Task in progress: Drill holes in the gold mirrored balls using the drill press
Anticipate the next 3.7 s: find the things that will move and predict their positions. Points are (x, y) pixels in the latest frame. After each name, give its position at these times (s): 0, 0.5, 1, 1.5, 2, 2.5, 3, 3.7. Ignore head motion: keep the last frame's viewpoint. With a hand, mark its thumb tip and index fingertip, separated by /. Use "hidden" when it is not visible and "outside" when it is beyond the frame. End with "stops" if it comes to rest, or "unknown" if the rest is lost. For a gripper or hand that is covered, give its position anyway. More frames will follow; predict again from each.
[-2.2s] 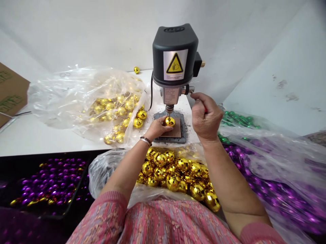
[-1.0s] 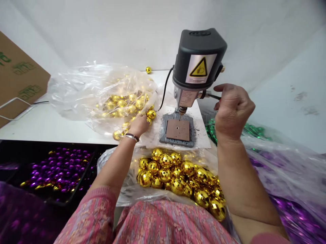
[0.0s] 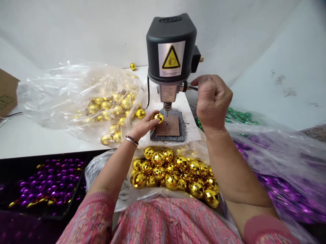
drill press feed lever: (194, 87) (194, 86) (194, 87) (197, 79) (192, 93) (191, 94) (194, 86) (194, 88)
gold mirrored ball: (159, 118) (164, 119) (166, 120) (168, 120) (168, 120) (168, 121) (166, 121) hidden
left hand: (158, 118)/(160, 112) (163, 125)/(165, 113) (168, 123)/(166, 111) (170, 126)/(168, 114) (170, 127)/(167, 114) (170, 127)/(168, 115) (168, 128)/(167, 116) (145, 116)/(142, 108)
right hand: (206, 76)/(191, 87) (206, 67)/(193, 85) (206, 70)/(192, 85) (208, 46)/(196, 71) (197, 96)/(187, 89) (198, 102)/(188, 95) (209, 70)/(193, 72) (207, 75)/(191, 81)

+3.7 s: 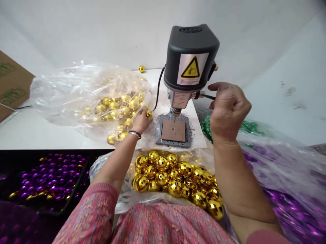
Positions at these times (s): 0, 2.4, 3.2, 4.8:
drill press feed lever: (209, 97) hidden (206, 103) (209, 96)
gold mirrored ball: (148, 114) (175, 125) (174, 125) hidden
left hand: (151, 118)/(148, 110) (177, 131)/(174, 119) (177, 132)/(176, 121) unknown

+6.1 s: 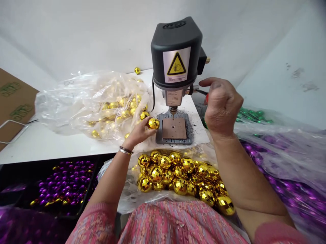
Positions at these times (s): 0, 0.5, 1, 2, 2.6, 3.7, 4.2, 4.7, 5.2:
drill press feed lever: (202, 92) (201, 83) (200, 76) hidden (199, 89) (199, 99) (203, 88) (202, 91) (202, 92)
gold mirrored ball: (153, 124) (162, 122) (171, 122) (175, 122) (174, 124) (173, 124) (154, 156) hidden hidden
left hand: (156, 130)/(154, 119) (161, 129)/(158, 117) (169, 126)/(167, 119) (175, 129)/(174, 116) (176, 131)/(175, 117) (176, 131)/(175, 118) (156, 165)/(159, 152) (153, 136)/(157, 135) (133, 138)/(134, 139)

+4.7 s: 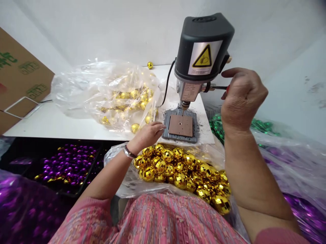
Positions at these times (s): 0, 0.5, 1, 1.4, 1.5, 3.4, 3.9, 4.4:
drill press feed lever: (220, 87) (221, 88) (220, 88) (221, 87) (221, 87) hidden (222, 83) (217, 95)
gold mirrored ball: hidden (146, 121) (154, 119) (170, 118) (173, 118) (181, 121) stops
left hand: (160, 129)/(164, 128) (141, 128)/(140, 130) (154, 126)/(154, 115) (174, 120)/(174, 119) (177, 122)/(175, 116) (182, 125)/(181, 115) stops
right hand: (243, 75)/(219, 75) (243, 75)/(217, 79) stops

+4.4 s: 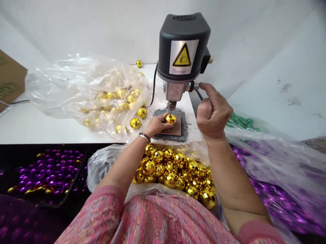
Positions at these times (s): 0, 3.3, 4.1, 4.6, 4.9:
drill press feed lever: (200, 95) (203, 74) (200, 94) (199, 97) (197, 99)
gold mirrored ball: (135, 123) (170, 119) stops
right hand: (205, 101)/(197, 85) (229, 22)/(203, 43) (206, 100)/(197, 84) (206, 105)/(198, 90) (204, 109)/(196, 96)

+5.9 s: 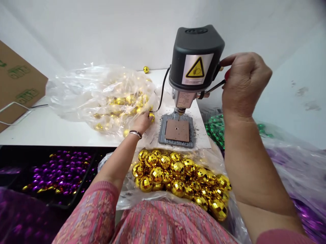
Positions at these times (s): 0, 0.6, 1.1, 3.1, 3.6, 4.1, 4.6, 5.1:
drill press feed lever: (216, 86) (216, 88) (218, 88) hidden (212, 102) (207, 105) (216, 87) (215, 89)
gold mirrored ball: (151, 117) (169, 122) (169, 126) (178, 125) (178, 125) (178, 125) (180, 134) hidden
left hand: (151, 116)/(151, 113) (173, 122)/(173, 122) (171, 134)/(171, 120) (180, 131)/(178, 120) (180, 132)/(178, 119) (181, 132)/(178, 119) (185, 142)/(182, 132) (144, 130)/(146, 126)
right hand: (246, 57)/(218, 66) (242, 58)/(218, 68) (240, 59)/(219, 74) unknown

